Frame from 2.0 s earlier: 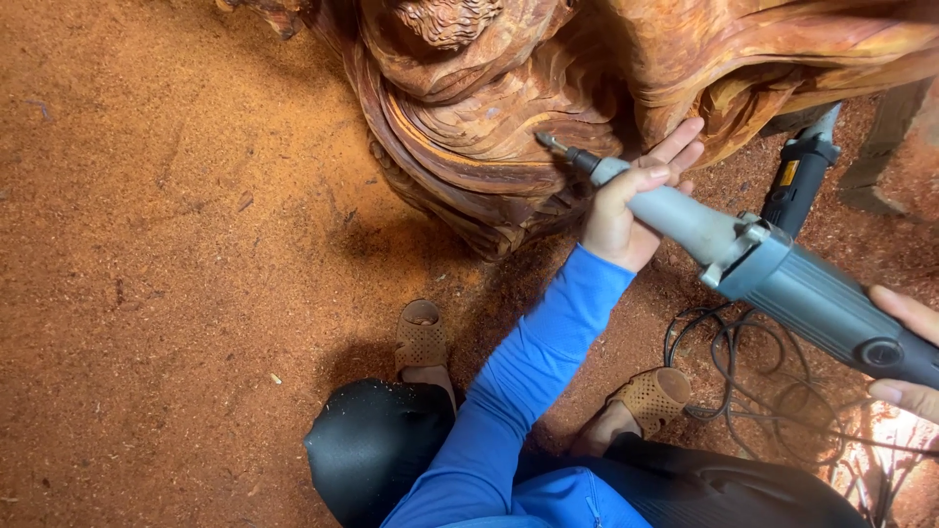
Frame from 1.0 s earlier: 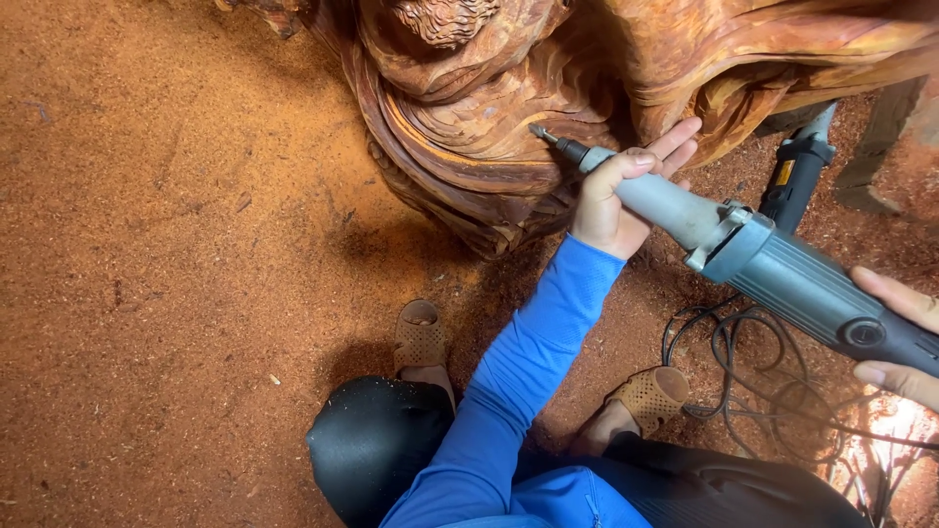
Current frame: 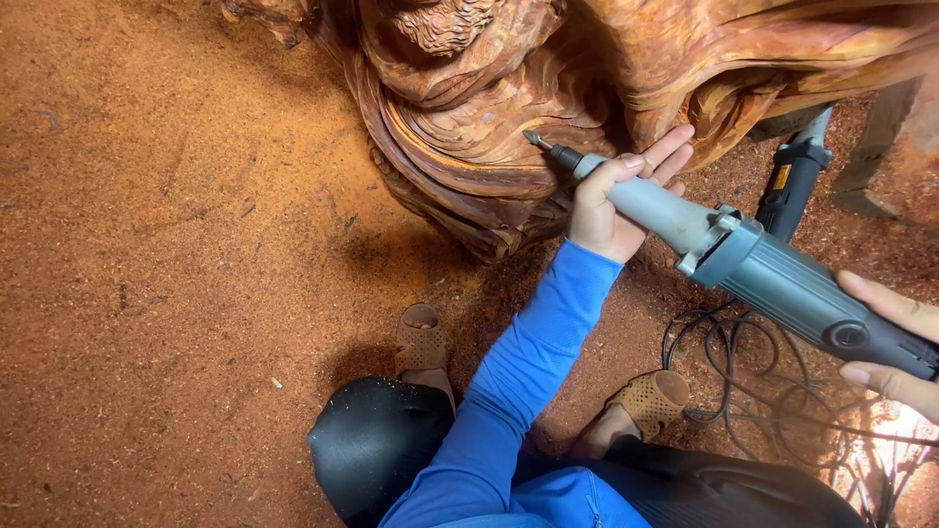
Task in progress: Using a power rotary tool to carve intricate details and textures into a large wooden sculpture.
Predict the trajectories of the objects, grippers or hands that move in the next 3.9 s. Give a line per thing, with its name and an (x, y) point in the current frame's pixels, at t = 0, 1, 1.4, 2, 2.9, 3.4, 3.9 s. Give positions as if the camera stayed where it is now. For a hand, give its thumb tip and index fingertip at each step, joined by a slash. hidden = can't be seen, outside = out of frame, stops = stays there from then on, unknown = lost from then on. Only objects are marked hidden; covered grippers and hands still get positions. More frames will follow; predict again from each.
teal and grey rotary die grinder: (728, 252) (725, 261) (723, 264) (734, 285) (718, 275) stops
left hand: (638, 160)/(627, 181) (645, 168)/(644, 187) (647, 170)/(645, 188) (657, 180)/(686, 173) (647, 176)/(693, 150) stops
right hand: (844, 371)/(844, 273) (833, 391)/(838, 291) (826, 398)/(837, 298) (831, 422)/(846, 325) (817, 410)/(832, 314) (801, 414)/(817, 322) (797, 415)/(816, 327)

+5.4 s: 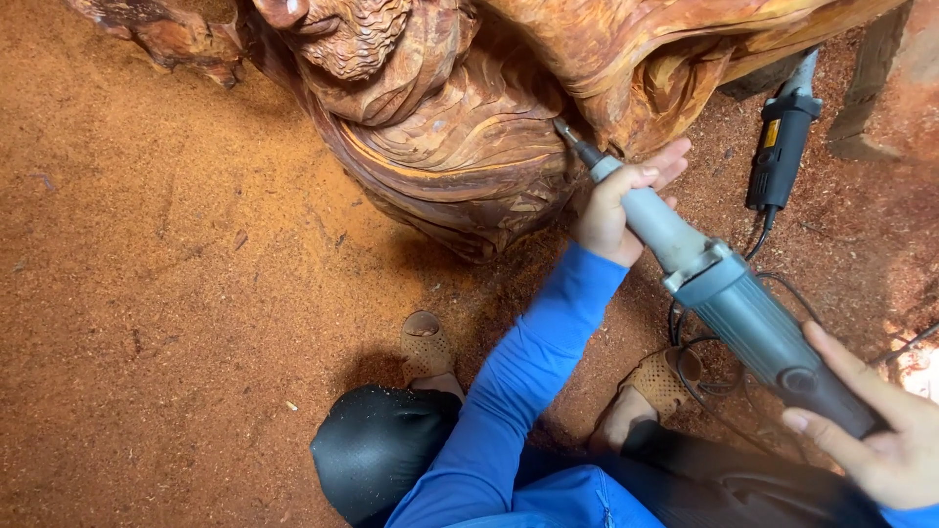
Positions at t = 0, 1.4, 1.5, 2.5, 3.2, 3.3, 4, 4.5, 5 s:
teal and grey rotary die grinder: (707, 277) (659, 288) (662, 288) (715, 292) (696, 267) (695, 268) (696, 281) (692, 283) (684, 288)
left hand: (649, 173)/(681, 146) (614, 175)/(656, 146) (618, 175)/(657, 147) (639, 186)/(675, 140) (621, 166)/(628, 173) (622, 166)/(624, 179) (635, 172)/(668, 138) (639, 174)/(670, 140) (641, 181)/(671, 153)
right hand: (791, 421)/(814, 331) (714, 425)/(745, 344) (715, 426)/(747, 345) (806, 432)/(826, 342) (801, 402)/(812, 307) (798, 405)/(811, 310) (784, 417)/(807, 328) (770, 425)/(797, 340) (747, 436)/(780, 350)

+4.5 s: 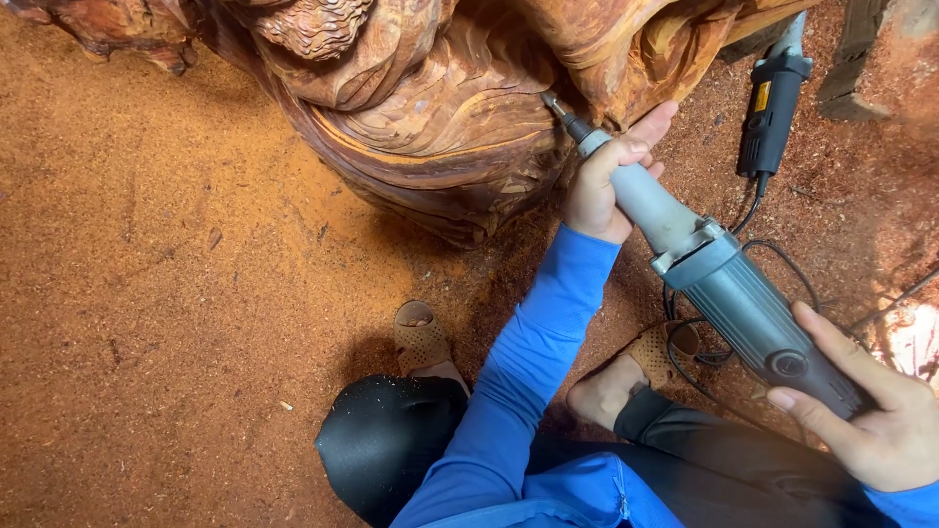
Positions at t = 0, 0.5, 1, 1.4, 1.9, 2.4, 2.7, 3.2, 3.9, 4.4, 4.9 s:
teal and grey rotary die grinder: (697, 258) (689, 264) (629, 307) (563, 265) (566, 260) (568, 257) (573, 260) (578, 269) (580, 275) (584, 279) (585, 287)
left hand: (638, 146)/(669, 106) (640, 153)/(671, 120) (633, 198)/(657, 158) (594, 173)/(582, 125) (606, 171)/(594, 167) (607, 160)/(600, 171) (612, 161)/(604, 169) (610, 167)/(603, 171) (608, 171)/(598, 175) (609, 173)/(601, 176) (606, 177)/(596, 197)
right hand: (780, 397)/(805, 309) (757, 410)/(789, 322) (630, 437)/(682, 360) (540, 367)/(598, 305) (537, 357)/(591, 297) (539, 355)/(593, 295) (545, 363)/(595, 297) (555, 382)/(607, 309) (558, 398)/(611, 317) (565, 408)/(620, 325) (584, 443)/(638, 345)

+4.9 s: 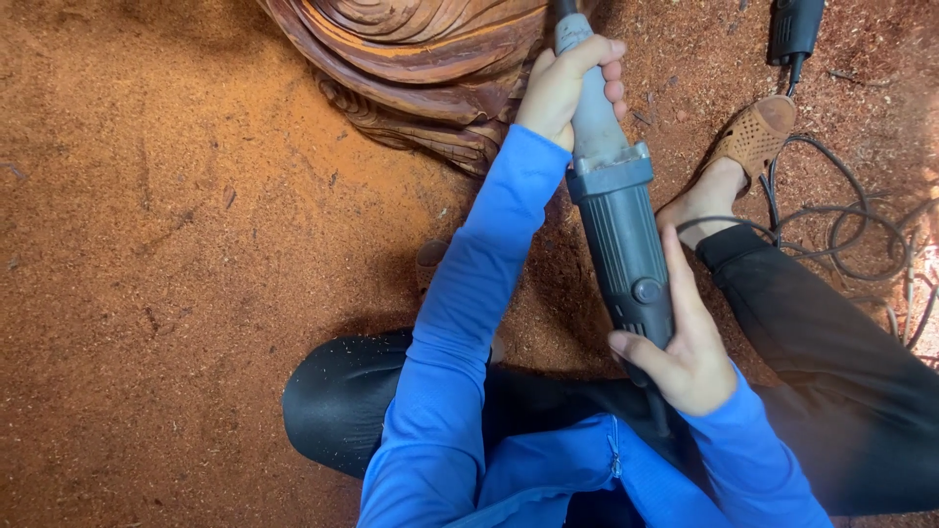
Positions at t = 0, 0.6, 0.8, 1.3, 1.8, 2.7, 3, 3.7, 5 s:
teal and grey rotary die grinder: (609, 176) (573, 193) (572, 187) (577, 182) (588, 185) (594, 214) (594, 184) (601, 169) (632, 168)
left hand: (623, 47)/(614, 74) (610, 63)/(577, 53) (608, 59)/(583, 54) (607, 56)/(585, 54) (605, 59)/(581, 53) (620, 102)/(611, 106) (608, 76)/(586, 78) (608, 56)/(585, 64) (624, 54)/(601, 64)
right hand: (621, 340)/(672, 231) (564, 345)/(622, 255) (561, 339)/(619, 249) (570, 341)/(632, 240) (602, 346)/(651, 241) (588, 319)/(635, 243) (585, 284)/(629, 213) (594, 279)/(638, 199) (638, 291)/(681, 199)

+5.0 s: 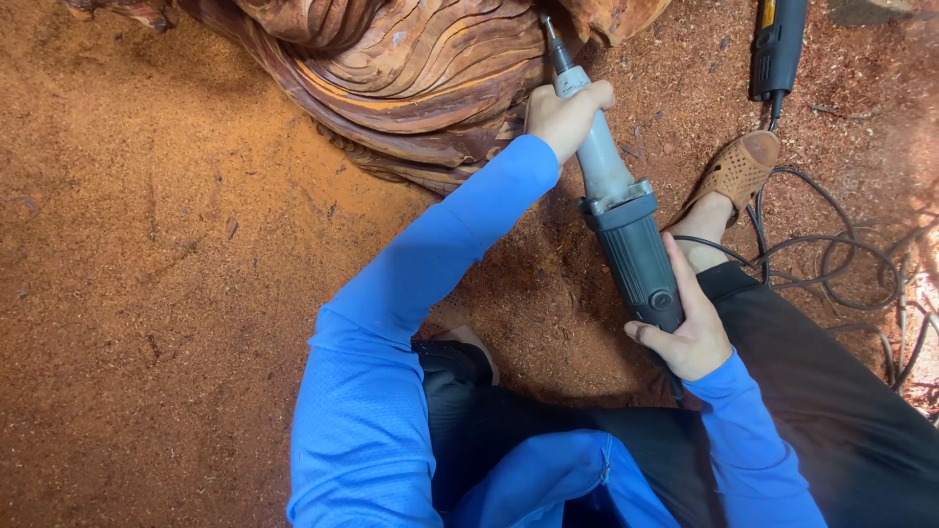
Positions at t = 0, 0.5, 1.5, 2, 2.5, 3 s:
teal and grey rotary die grinder: (619, 207) (627, 207) (636, 201) (635, 219) (627, 205) (634, 203)
right hand: (628, 326)/(668, 237) (645, 329)/(678, 234) (672, 326)/(697, 226) (666, 331)/(694, 235) (639, 327)/(683, 235) (655, 329)/(693, 230)

